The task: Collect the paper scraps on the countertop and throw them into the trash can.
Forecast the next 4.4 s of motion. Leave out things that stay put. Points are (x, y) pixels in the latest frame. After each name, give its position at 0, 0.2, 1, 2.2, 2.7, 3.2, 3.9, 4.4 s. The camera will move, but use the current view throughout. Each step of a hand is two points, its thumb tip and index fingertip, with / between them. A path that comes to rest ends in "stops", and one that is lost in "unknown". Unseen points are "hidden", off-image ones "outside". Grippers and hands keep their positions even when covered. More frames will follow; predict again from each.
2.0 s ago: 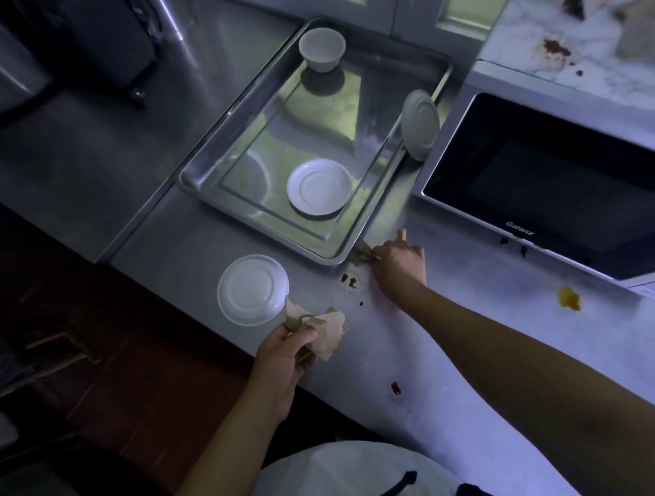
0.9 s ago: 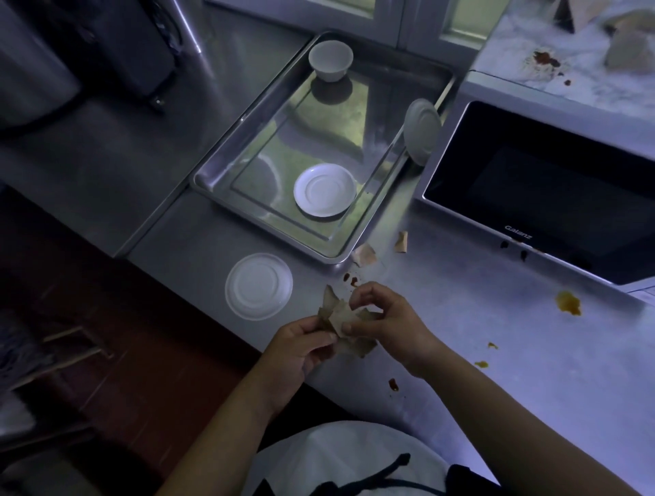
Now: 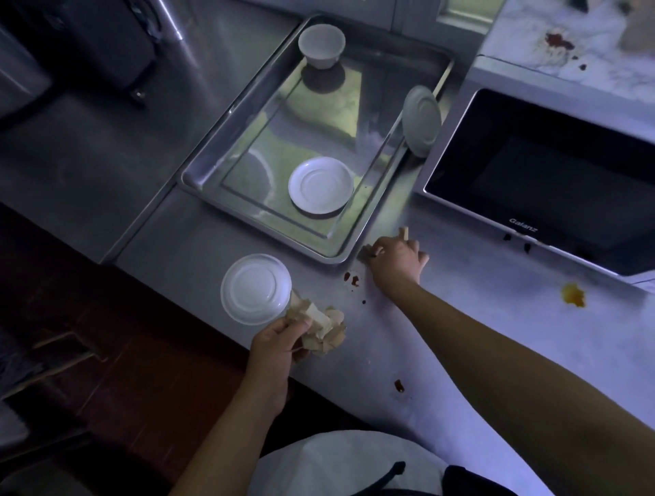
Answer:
bunch of brown paper scraps: (319, 324) (326, 319) (335, 300) (517, 327) (546, 314) (535, 296) (490, 284) (468, 281)
left hand: (309, 323)/(316, 318) (319, 316)/(324, 314) (328, 300)/(331, 299) (529, 325)/(524, 317) (560, 310)/(547, 292) (558, 290)/(543, 275) (499, 278)/(490, 269) (478, 282)/(468, 270)
right hand: (377, 252)/(370, 255) (396, 235)/(397, 237) (380, 251)/(386, 249) (589, 323)/(608, 294) outside outside outside outside

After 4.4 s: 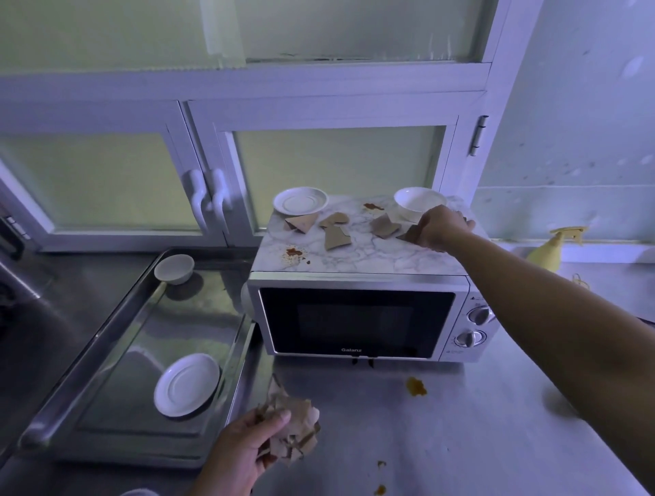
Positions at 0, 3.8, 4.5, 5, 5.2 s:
bunch of brown paper scraps: (291, 425) hidden (311, 427) (369, 478) outside

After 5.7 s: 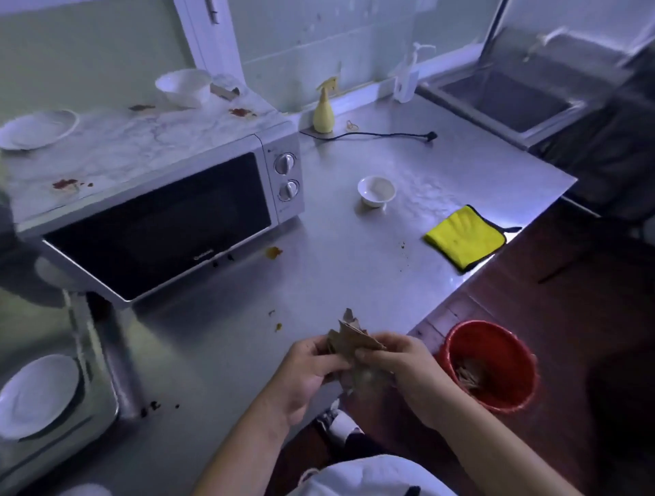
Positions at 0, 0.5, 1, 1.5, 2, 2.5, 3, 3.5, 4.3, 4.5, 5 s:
bunch of brown paper scraps: (356, 354) (433, 400) (442, 413) (470, 413) (455, 376) stops
brown paper strip: (224, 91) (224, 91) (224, 91) (224, 91) (224, 91) (224, 91) (224, 91) (224, 91) (232, 83) (256, 85) (404, 157)
left hand: (358, 364)/(364, 349) (474, 413)/(478, 395) (522, 370)/(514, 364) (487, 352)/(486, 349) (493, 329)/(495, 325) (436, 277)/(439, 272) (320, 261)/(324, 253) (238, 175)/(207, 157) (236, 198)/(191, 138) (234, 197)/(191, 140) (262, 190)/(230, 151)
right hand: (355, 359)/(351, 348) (490, 416)/(474, 402) (523, 376)/(515, 370) (504, 374)/(504, 375) (519, 342)/(512, 347) (497, 278)/(490, 275) (391, 215)/(386, 215) (273, 98)/(271, 95) (232, 80)/(242, 83) (253, 89)/(261, 89) (406, 170)/(403, 167)

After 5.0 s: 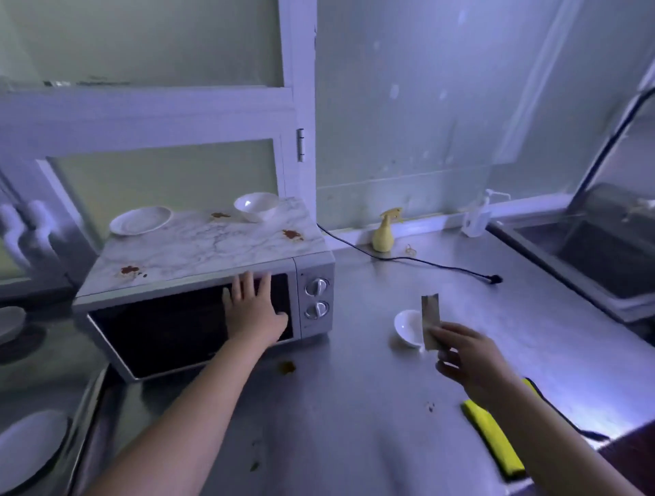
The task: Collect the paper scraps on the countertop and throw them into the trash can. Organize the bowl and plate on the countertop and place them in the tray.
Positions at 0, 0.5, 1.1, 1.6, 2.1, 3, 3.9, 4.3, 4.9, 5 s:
brown paper strip: (431, 321) outside outside outside hidden hidden hidden hidden hidden hidden
white bowl: (412, 328) (412, 328) (412, 328) (412, 328) (412, 328) (412, 328) (407, 327) (389, 376) outside outside
left hand: (280, 313)/(265, 270) outside outside outside outside outside (365, 487)/(362, 475) outside outside outside
right hand: (431, 336)/(428, 331) outside outside outside outside outside (398, 346)/(397, 307) (383, 399)/(369, 357) outside outside

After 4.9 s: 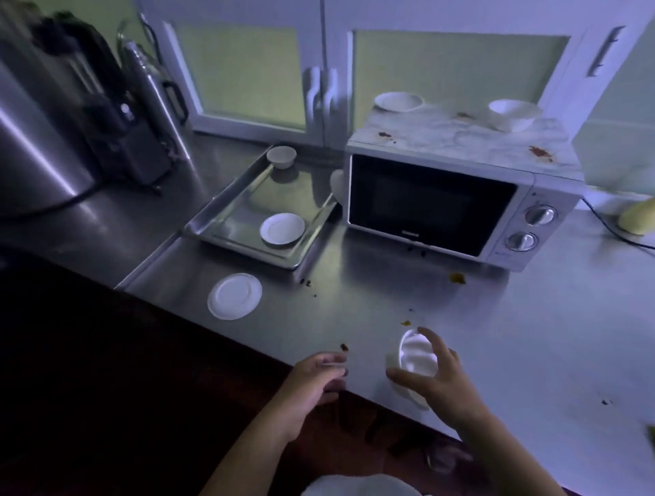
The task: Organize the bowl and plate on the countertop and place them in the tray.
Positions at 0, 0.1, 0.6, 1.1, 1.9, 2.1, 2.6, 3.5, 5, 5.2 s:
white bowl: (418, 363) (377, 360) (291, 312) (287, 299) (290, 303) (290, 303) (290, 303) (287, 301) (230, 209) (230, 208)
small white bowl: (281, 156) (281, 156) (281, 156) (281, 156) (281, 156) (281, 156) (291, 159) (238, 208) hidden hidden
left hand: (342, 370)/(348, 362) (299, 372)/(306, 363) (203, 353)/(210, 343) (183, 281)/(190, 277) (256, 181)/(262, 172) (278, 164)/(279, 145) (296, 168)/(294, 146) (239, 221)/(238, 198) (189, 251)/(200, 229) (203, 262)/(211, 257)
right hand: (387, 376)/(408, 332) (345, 373)/(368, 331) (259, 329)/(292, 286) (253, 308)/(291, 270) (269, 220)/(288, 214) (275, 236)/(301, 228) (287, 241)/(315, 230) (263, 285)/(309, 266) (225, 207)/(250, 198) (251, 248)/(255, 247)

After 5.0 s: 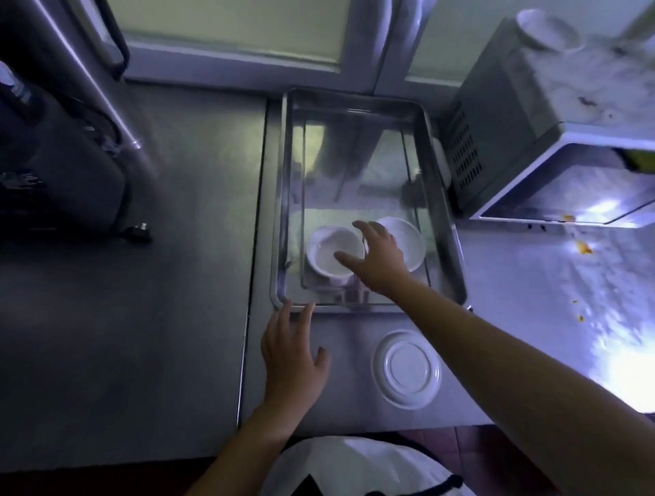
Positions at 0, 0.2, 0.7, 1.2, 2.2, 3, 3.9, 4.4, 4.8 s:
white bowl: (336, 253) (336, 251) (336, 251) (336, 251) (351, 246) (361, 243) (402, 240) (433, 238) (433, 238)
white plate: (406, 369) (406, 369) (405, 368) (402, 361) (393, 244) (388, 267) (410, 261) stops
white plate: (401, 242) (401, 242) (401, 242) (401, 242) (393, 246) (386, 269) hidden hidden hidden
white plate: (441, 163) (441, 163) (441, 163) (441, 163) (441, 163) (441, 163) (441, 163) (445, 156) (437, 226)
left hand: (323, 348)/(314, 304) (354, 355)/(361, 342) (392, 346)/(376, 332) (381, 356)/(389, 345) (360, 270)/(337, 217) (358, 270)/(336, 223) (445, 163)/(446, 166) (451, 156)/(451, 151) (434, 244)/(441, 239)
right hand: (337, 256)/(356, 224) (441, 318)/(440, 312) (436, 364)/(446, 359) (448, 348)/(433, 359) (401, 254)/(413, 213) (370, 289)/(373, 234) (544, 300)/(550, 286) (537, 300)/(541, 285) (512, 302)/(517, 284)

